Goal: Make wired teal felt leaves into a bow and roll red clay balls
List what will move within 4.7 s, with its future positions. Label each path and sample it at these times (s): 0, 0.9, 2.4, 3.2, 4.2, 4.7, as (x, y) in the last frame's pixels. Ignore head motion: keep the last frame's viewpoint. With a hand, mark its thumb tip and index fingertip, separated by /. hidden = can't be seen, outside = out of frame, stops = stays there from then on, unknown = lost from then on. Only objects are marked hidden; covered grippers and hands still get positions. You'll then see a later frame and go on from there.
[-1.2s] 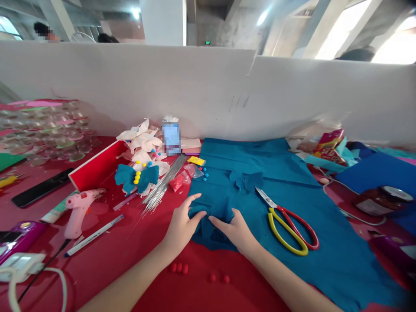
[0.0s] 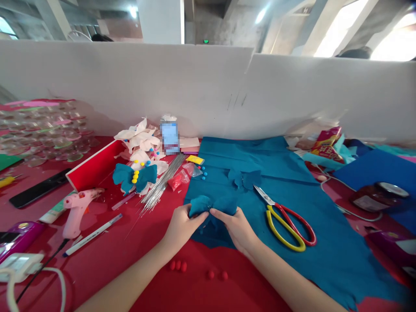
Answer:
left hand: (210, 211)/(208, 210) (205, 208)/(208, 207) (210, 214)/(207, 220) (212, 215)/(211, 220) (208, 212)/(205, 220) (205, 210)/(193, 224)
right hand: (212, 208)/(213, 211) (211, 208)/(209, 208) (212, 206)/(211, 208) (222, 203)/(234, 220) (225, 198)/(231, 217) (206, 214)/(205, 228)

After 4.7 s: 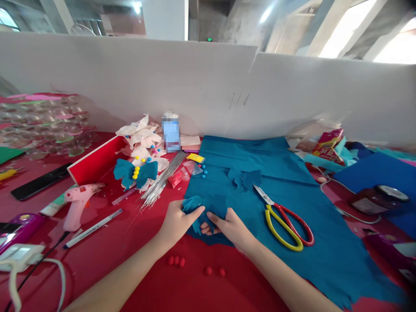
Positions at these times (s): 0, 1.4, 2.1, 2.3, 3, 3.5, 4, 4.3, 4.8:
teal felt leaf bow: (206, 212) (209, 196) (229, 194) (205, 208) (315, 160) (226, 193) (213, 203) stops
left hand: (204, 207)/(193, 220) (190, 190)/(192, 184) (190, 197)/(192, 182) (202, 206)/(201, 189) (103, 187)/(105, 197) (195, 194)/(192, 179) (202, 205)/(200, 189) (200, 204)/(203, 189) (201, 205)/(204, 186)
right hand: (205, 210)/(204, 224) (214, 202)/(216, 206) (220, 199)/(222, 210) (216, 201)/(215, 208) (299, 167)/(301, 173) (237, 202)/(234, 198) (231, 205)/(222, 191) (224, 203)/(217, 188) (216, 216)/(217, 187)

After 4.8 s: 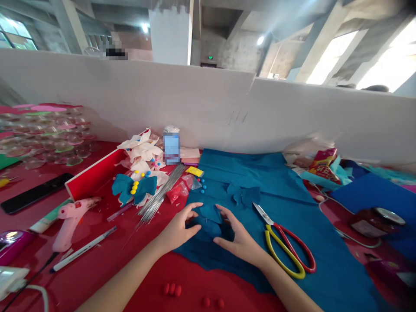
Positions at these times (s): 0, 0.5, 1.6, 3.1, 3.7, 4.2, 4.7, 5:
teal felt leaf bow: (209, 223) (208, 233) stops
bag of red clay: (177, 191) (177, 191) (177, 191) (176, 170) (189, 186) (178, 190) (175, 181) (164, 178)
left hand: (200, 225)/(203, 204) (197, 225)/(201, 208) (133, 231)/(131, 234) (182, 172)/(176, 164) (189, 194)/(190, 181) (175, 195)/(174, 187) (168, 186)/(169, 181) (160, 185)/(161, 178)
right hand: (215, 237)/(216, 206) (225, 217)/(223, 213) (226, 222)/(231, 233) (228, 222)/(232, 233) (216, 195)/(212, 196) (185, 188)/(194, 181) (179, 193)/(183, 188) (193, 172)/(195, 168)

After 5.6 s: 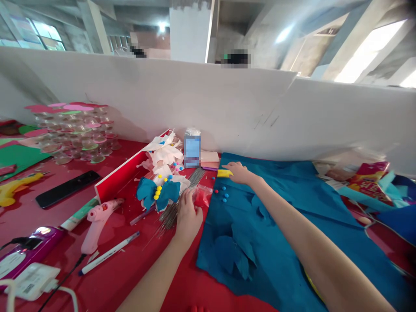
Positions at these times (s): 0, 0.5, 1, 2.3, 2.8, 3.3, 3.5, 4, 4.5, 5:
large teal felt sheet: (300, 236) (300, 236) (306, 238) (304, 227) (314, 231) (308, 240) (309, 245) (311, 248) stops
left hand: (197, 206)/(195, 190) (206, 208)/(206, 191) (191, 206)/(198, 202) (209, 232)/(216, 230) (248, 251)/(240, 225) (172, 255)/(182, 237) (161, 261)/(177, 242) (157, 262)/(170, 251) (160, 249)/(168, 249) (177, 252)/(184, 251)
right hand: (229, 172)/(220, 167) (215, 215)/(203, 216) (218, 222)/(212, 226) (257, 186)/(261, 192) (278, 188)/(274, 191) (261, 199)/(247, 203) (215, 207)/(206, 209) (186, 217)/(183, 217) (182, 219)/(181, 224) (212, 246)/(213, 243)

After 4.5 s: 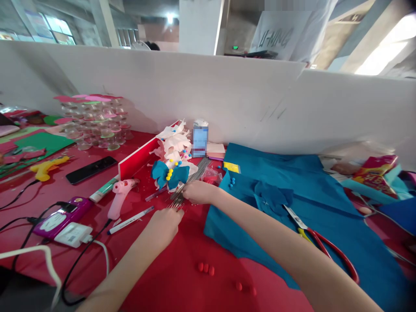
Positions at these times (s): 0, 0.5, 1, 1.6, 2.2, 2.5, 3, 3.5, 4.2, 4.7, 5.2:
left hand: (173, 220)/(179, 221) (187, 221)/(193, 222) (224, 216)/(221, 219) (224, 217)/(222, 220) (224, 218)/(222, 222) (225, 219)/(223, 222) (224, 218)/(222, 222) (166, 195)/(166, 196) (157, 212)/(163, 204) (175, 203)/(170, 198) (172, 196)/(170, 199)
right hand: (191, 198)/(190, 203) (218, 217)/(219, 216) (225, 218)/(226, 220) (223, 224)/(227, 218) (221, 228)/(218, 213) (221, 229)/(219, 210) (221, 229)/(219, 208) (230, 214)/(223, 213) (230, 217)/(222, 217) stops

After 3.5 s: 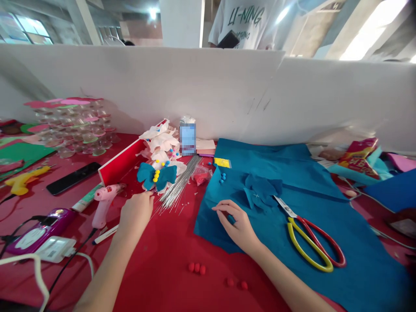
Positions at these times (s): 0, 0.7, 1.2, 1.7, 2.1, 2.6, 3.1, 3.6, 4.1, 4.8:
left hand: (154, 198)/(155, 198) (146, 216)/(153, 207) (163, 205)/(159, 200) (160, 197)/(159, 201) (171, 198)/(169, 201) (185, 193)/(181, 186) (179, 209)/(175, 213) (183, 211)/(175, 216) (189, 215)/(186, 215) (204, 219)/(201, 221)
right hand: (219, 210)/(212, 210) (219, 214)/(211, 215) (218, 214)/(211, 215) (221, 215)/(211, 214) (220, 216)/(212, 215) (221, 215)/(212, 215) (219, 215)/(211, 216) (219, 216)/(211, 216) (213, 215)/(208, 213) (202, 210)/(204, 217)

